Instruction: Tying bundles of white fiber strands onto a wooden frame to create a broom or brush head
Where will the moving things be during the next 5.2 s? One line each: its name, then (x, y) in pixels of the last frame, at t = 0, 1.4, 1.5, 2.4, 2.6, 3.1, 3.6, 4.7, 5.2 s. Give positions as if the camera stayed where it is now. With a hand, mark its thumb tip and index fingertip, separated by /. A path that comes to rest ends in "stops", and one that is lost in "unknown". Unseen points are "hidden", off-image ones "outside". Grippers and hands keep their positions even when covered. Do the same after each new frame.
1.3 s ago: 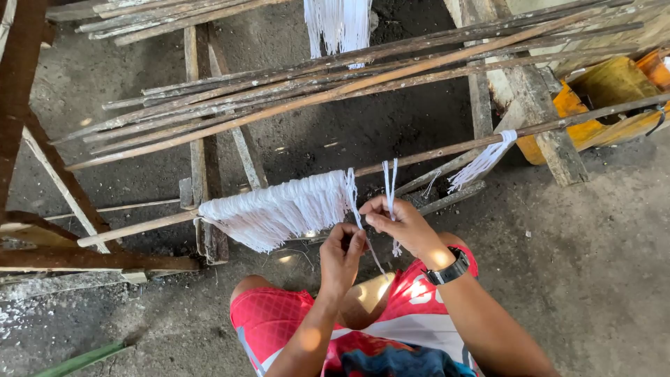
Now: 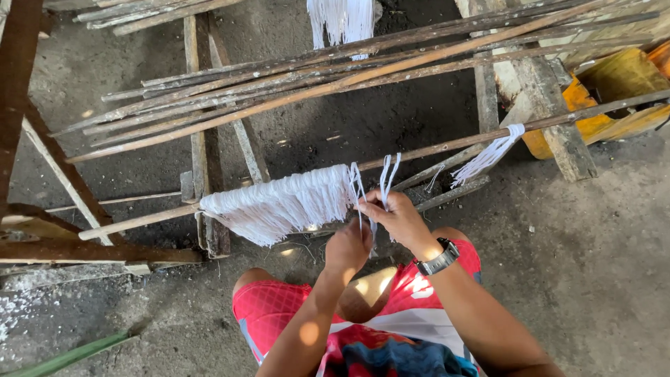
few loose white strands: (386, 188) (386, 174) (387, 174) (397, 175) (395, 179) (409, 207) stops
left hand: (371, 230)/(362, 233) (355, 201)/(361, 203) (349, 200)/(358, 202) (332, 201)/(335, 195) (337, 207)/(334, 196) (339, 201)/(351, 203) (369, 224)/(371, 220) (395, 209)/(399, 210) (406, 209)/(406, 215)
right hand: (360, 208)/(360, 209) (357, 187)/(361, 175) (360, 184)/(361, 175) (382, 187)/(383, 187) (383, 190)/(376, 189) (411, 186)/(399, 175) (409, 212)/(402, 200) (407, 222)/(409, 221) (413, 219)/(412, 222)

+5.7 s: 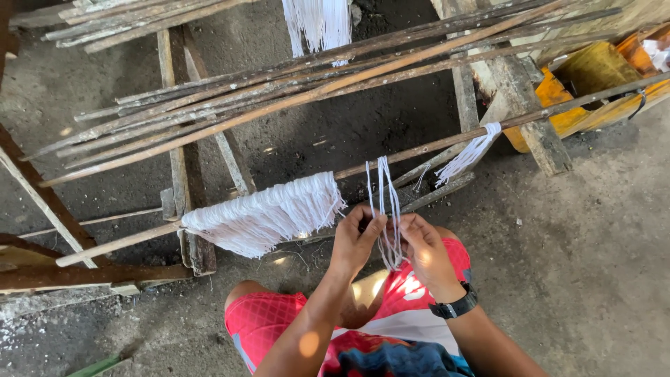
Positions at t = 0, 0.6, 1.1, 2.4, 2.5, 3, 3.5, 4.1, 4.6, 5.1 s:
long light-brown wooden stick: (308, 95) (308, 95) (308, 95) (320, 95) (322, 89) (352, 175) (342, 210) (343, 243) (340, 248) (343, 262)
small bundle of white strands: (469, 153) (459, 164) (483, 153) (483, 153) (483, 153) (469, 155) (484, 143) (481, 145) (471, 146) (471, 148)
few loose white strands: (389, 212) (453, 172) hidden hidden hidden hidden hidden hidden hidden hidden
left hand: (384, 215)/(384, 222) (364, 246)/(365, 240) (375, 212)/(351, 176) (289, 113)/(284, 102) (288, 107)/(283, 98) (268, 270)/(262, 271) (309, 300)/(303, 298) (286, 308)/(288, 311) (287, 306)/(286, 308) (284, 316)/(286, 317)
right hand: (402, 223)/(397, 227) (479, 147)/(466, 148) (441, 176)/(439, 168) (534, 105)/(520, 105) (515, 115)/(515, 115) (505, 121)/(508, 113) (517, 103)/(520, 118) (527, 111)/(523, 115) (523, 110)/(517, 111) (522, 111)/(515, 111)

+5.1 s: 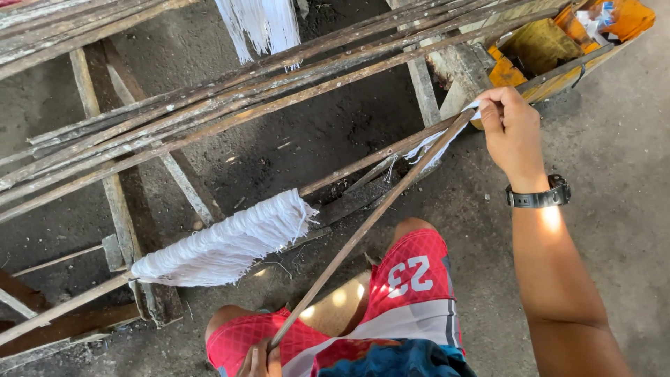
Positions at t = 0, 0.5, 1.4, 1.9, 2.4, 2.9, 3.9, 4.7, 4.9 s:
long light-brown wooden stick: (327, 274) (332, 279) (323, 277) (343, 270) (385, 239) (425, 232) (492, 284) (495, 218) (504, 200)
small bundle of white strands: (440, 141) (442, 145) (439, 140) (430, 136) (432, 164) (512, 127) (585, 196) (529, 197) (469, 208)
left hand: (273, 343)/(275, 344) (280, 346)/(280, 341) (271, 344)/(263, 335) (305, 331)/(306, 326) (305, 268)/(293, 254) (298, 188)/(291, 180) unknown
right hand: (486, 102)/(478, 102) (490, 103)/(482, 105) (488, 99)/(481, 100) (479, 130)/(485, 125) (460, 101)/(443, 103) (634, 47)/(628, 42) outside (618, 172)/(559, 159) (497, 217)/(459, 210)

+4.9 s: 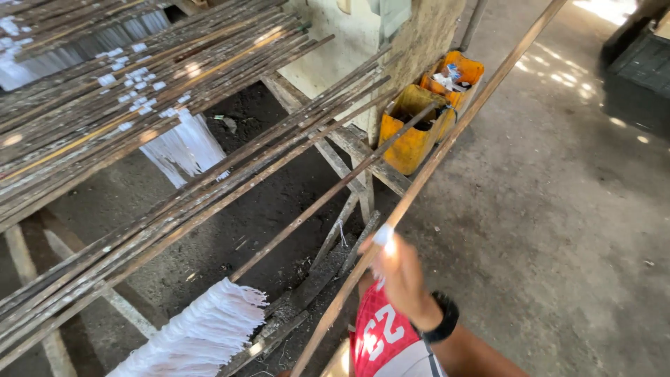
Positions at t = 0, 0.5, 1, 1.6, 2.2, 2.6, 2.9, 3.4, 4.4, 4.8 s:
long light-brown wooden stick: (385, 232) (258, 224) (184, 218) (11, 83) (146, 130) (100, 67) (88, 70) (97, 61) (151, 146) (176, 142)
small bundle of white strands: (383, 246) (332, 255) (280, 165) (176, 24) (240, 107) (231, 51) (179, 56) (219, 52) (221, 116) (222, 131)
right hand: (386, 247)/(362, 252) (352, 241)/(355, 234) (357, 159)/(356, 147) (357, 155)/(359, 140) (354, 151)/(356, 142) (356, 151)/(357, 142) (357, 150)/(358, 143) (359, 149)/(358, 144) (359, 140)/(359, 138) (357, 140)/(357, 137)

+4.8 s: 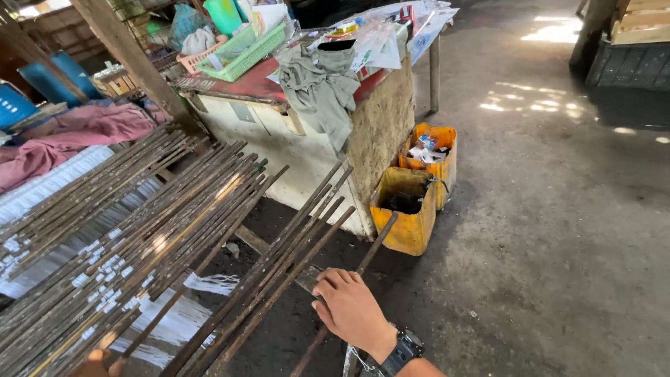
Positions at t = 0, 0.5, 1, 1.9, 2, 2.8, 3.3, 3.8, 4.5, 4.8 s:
long light-brown wooden stick: (157, 319) (125, 327) (101, 356) stops
small bundle of white strands: (209, 283) (196, 291) (205, 284) stops
left hand: (109, 353)/(99, 354) (142, 354)/(116, 338) outside outside outside outside outside outside outside outside
right hand: (314, 301)/(316, 294) (313, 304)/(314, 296) (318, 299)/(317, 304) outside outside outside outside outside outside outside

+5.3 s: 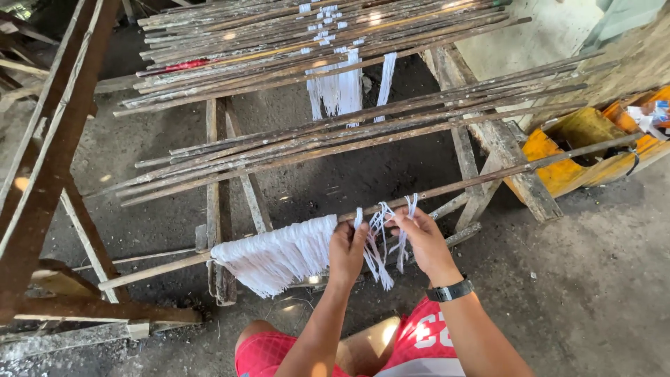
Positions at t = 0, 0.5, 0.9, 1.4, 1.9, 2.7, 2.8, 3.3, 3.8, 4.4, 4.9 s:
thin bunch of white strands: (381, 239) (380, 239) (377, 233) (375, 237) (389, 233) (395, 232) (396, 231) (394, 234) (396, 241) (420, 231) (445, 206)
left hand: (363, 226)/(368, 236) (370, 241)/(370, 247) (358, 229)/(365, 238) (365, 236)/(368, 245) (377, 257)/(374, 252) (395, 246)/(396, 247) (397, 247)/(396, 249) (388, 242)/(392, 248) (388, 255)/(396, 254) (391, 299)/(396, 305) (373, 249)/(377, 235)
right hand: (394, 216)/(393, 216) (383, 236)/(381, 225) (388, 227)/(384, 227) (377, 242)/(376, 229) (406, 236)/(398, 236) (408, 226)/(404, 221) (404, 229)/(402, 223) (402, 228)/(403, 229) (411, 227)/(403, 228) (427, 214)/(421, 224) (437, 226)/(431, 219)

